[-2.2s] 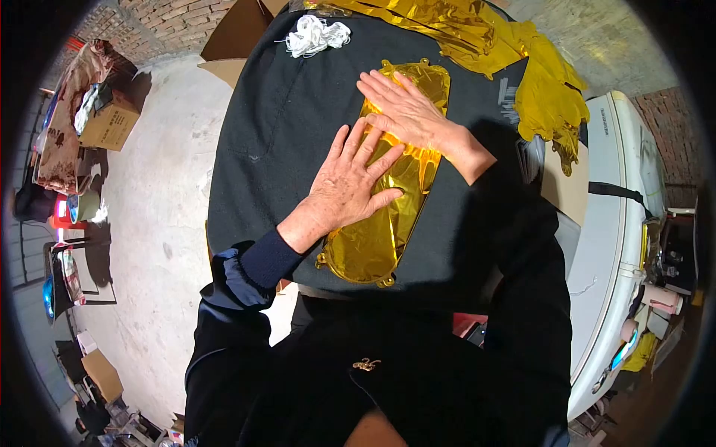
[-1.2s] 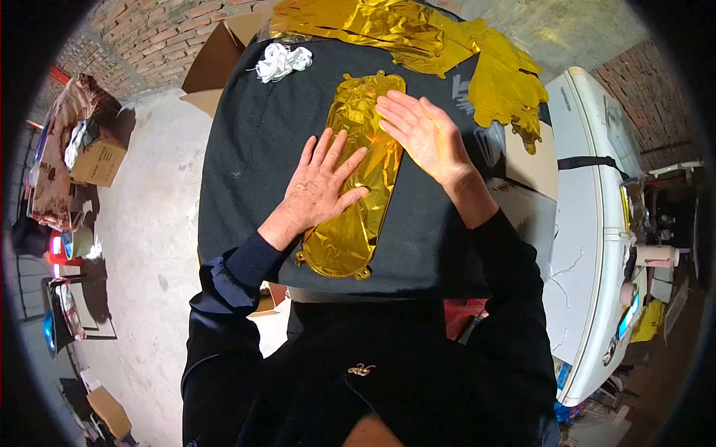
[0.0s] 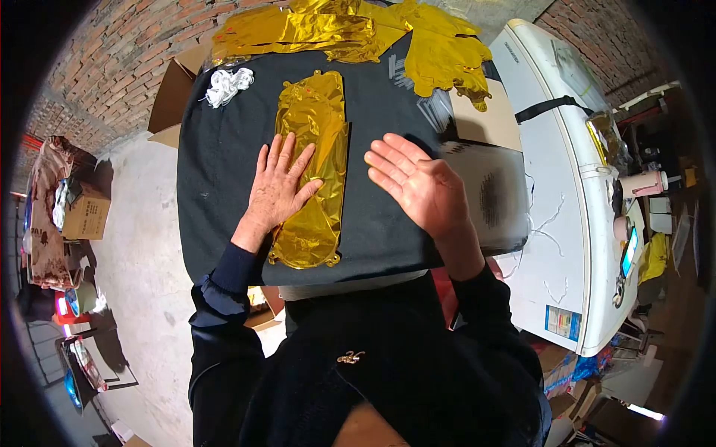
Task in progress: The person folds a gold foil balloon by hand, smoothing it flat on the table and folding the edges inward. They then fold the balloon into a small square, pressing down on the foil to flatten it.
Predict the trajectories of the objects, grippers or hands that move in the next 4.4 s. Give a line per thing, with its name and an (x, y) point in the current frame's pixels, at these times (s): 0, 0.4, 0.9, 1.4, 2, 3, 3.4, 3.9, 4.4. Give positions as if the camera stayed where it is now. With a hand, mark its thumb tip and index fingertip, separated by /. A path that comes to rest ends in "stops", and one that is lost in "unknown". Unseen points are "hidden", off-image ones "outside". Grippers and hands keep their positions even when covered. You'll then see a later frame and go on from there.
right hand: (425, 159)/(385, 138) (376, 391)/(339, 384) (420, 132)/(358, 118) (426, 139)/(382, 133) (430, 144)/(389, 136) (407, 172)/(389, 134) (418, 159)/(425, 175) (359, 121)/(341, 114) (288, 121)/(273, 122)

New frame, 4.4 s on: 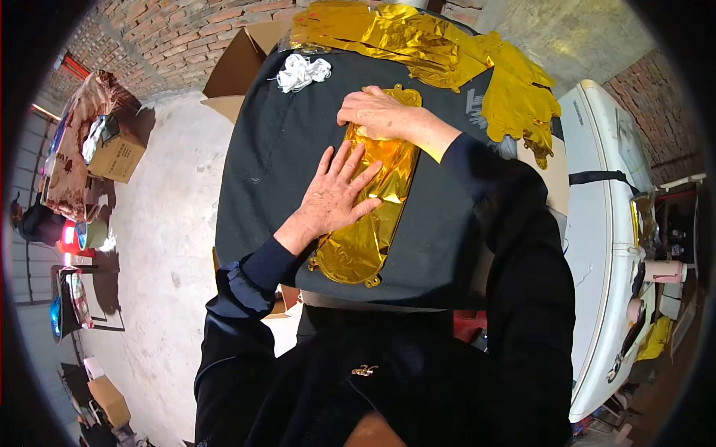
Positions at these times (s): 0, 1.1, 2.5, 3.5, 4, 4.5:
gold foil balloon: (370, 187) (390, 197) (388, 211) (386, 208) (386, 208) (390, 218)
left hand: (380, 202)/(379, 162) (363, 186)/(390, 156) (391, 219)/(402, 185) (388, 221)/(387, 195) (388, 218)/(398, 187) (387, 225)/(406, 194)
right hand: (360, 129)/(345, 125) (434, 202)/(435, 207) (408, 234)/(405, 192) (341, 188)/(321, 163) (370, 167)/(353, 141) (443, 246)/(441, 225)

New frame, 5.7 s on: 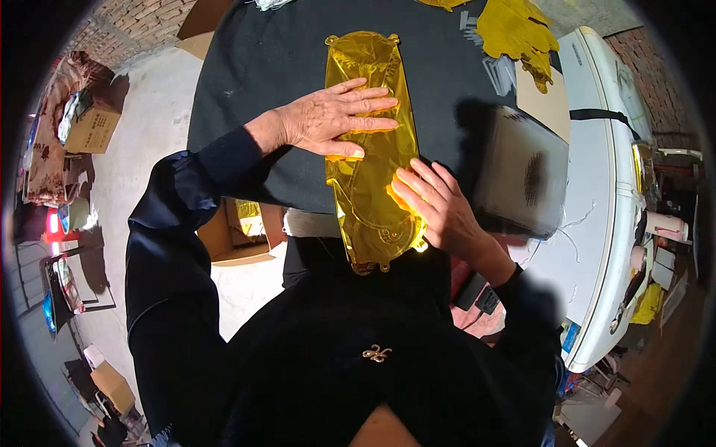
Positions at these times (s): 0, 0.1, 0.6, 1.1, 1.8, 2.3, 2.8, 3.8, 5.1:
gold foil balloon: (374, 151) (372, 152) (379, 117) (374, 106) (368, 100) stops
left hand: (363, 157)/(394, 124) (362, 159)/(395, 125) (360, 153)/(392, 118) (352, 135)/(369, 108) (326, 158)/(320, 158) (329, 155)/(320, 153) (332, 154)/(320, 157) (326, 151)/(318, 152) unknown
right hand: (417, 212)/(398, 186) (410, 206)/(391, 182) (400, 131)/(391, 130) (394, 120)/(388, 129) (391, 123)/(387, 132) (414, 153)/(410, 127) (407, 151)/(403, 125) (409, 149)/(418, 149) (409, 115)/(419, 119)

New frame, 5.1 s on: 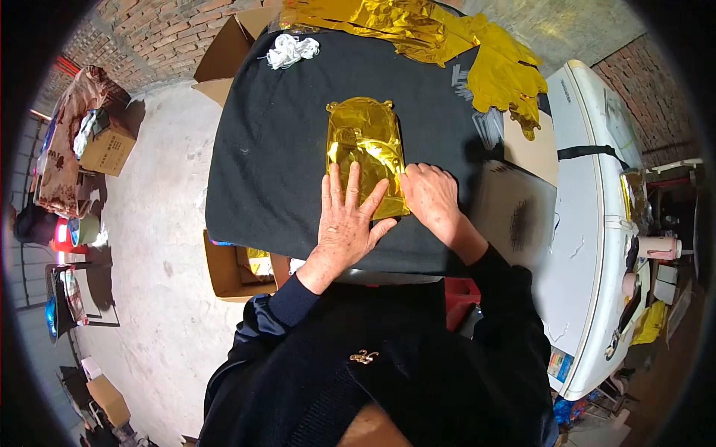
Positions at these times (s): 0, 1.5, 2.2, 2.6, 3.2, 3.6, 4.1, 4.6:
gold foil balloon: (366, 160) (385, 209) (392, 217) (388, 188) (384, 196) (384, 196) (376, 203) (374, 200)
right hand: (404, 176)/(413, 179) (380, 166)/(393, 152) (397, 189)/(410, 181) (407, 160)/(411, 174) (414, 168)/(423, 166) (405, 168)/(396, 151) (419, 194)/(417, 187) (399, 156)/(407, 153)

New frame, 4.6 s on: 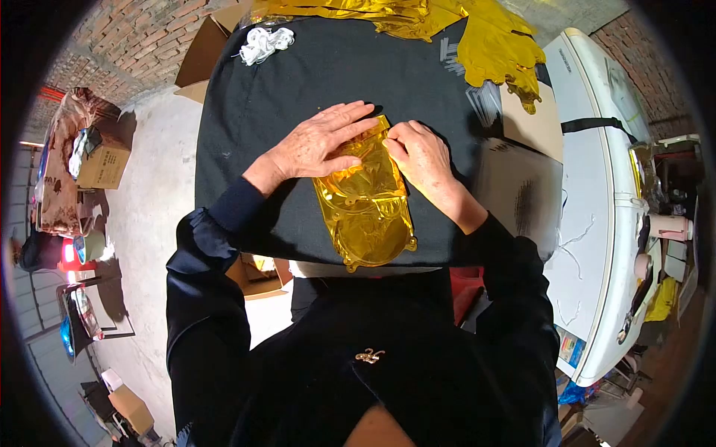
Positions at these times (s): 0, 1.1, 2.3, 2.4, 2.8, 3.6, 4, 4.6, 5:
gold foil balloon: (364, 192) (360, 198) (345, 216) (345, 218) (345, 213) (339, 187) stops
left hand: (361, 159)/(376, 120) (364, 162)/(380, 130) (356, 189)/(382, 154) (358, 190)/(384, 152) (290, 230)/(322, 196) (324, 236)/(310, 233) (326, 229)/(312, 217) (317, 217)/(309, 203) (304, 203)/(308, 145)
right hand: (387, 142)/(396, 138) (394, 157)/(399, 153) (382, 245)/(358, 231) (384, 245)/(360, 230) (381, 241)/(361, 230) (381, 217)/(376, 207) (375, 214)/(385, 212) (375, 197)/(386, 204) (375, 198)/(386, 202)

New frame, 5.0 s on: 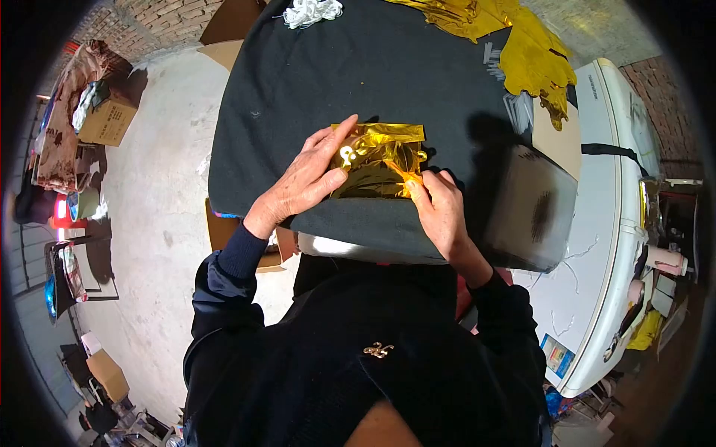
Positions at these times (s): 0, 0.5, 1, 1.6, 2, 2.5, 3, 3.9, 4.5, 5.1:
left hand: (348, 174)/(352, 117) (363, 177)/(349, 120) (343, 157)/(325, 118) (333, 195)/(325, 189) (333, 192)/(323, 193) (382, 197)/(380, 148) (398, 221)/(416, 180) (397, 211)/(396, 152) unknown
right hand: (410, 183)/(420, 188) (408, 179)/(419, 184) (410, 175)/(419, 177) (411, 179)/(419, 182) (407, 177)/(415, 180) (406, 174)/(416, 178) (407, 173)/(417, 176) (410, 186)/(418, 188) (425, 157)/(424, 147) (413, 143)/(403, 126)

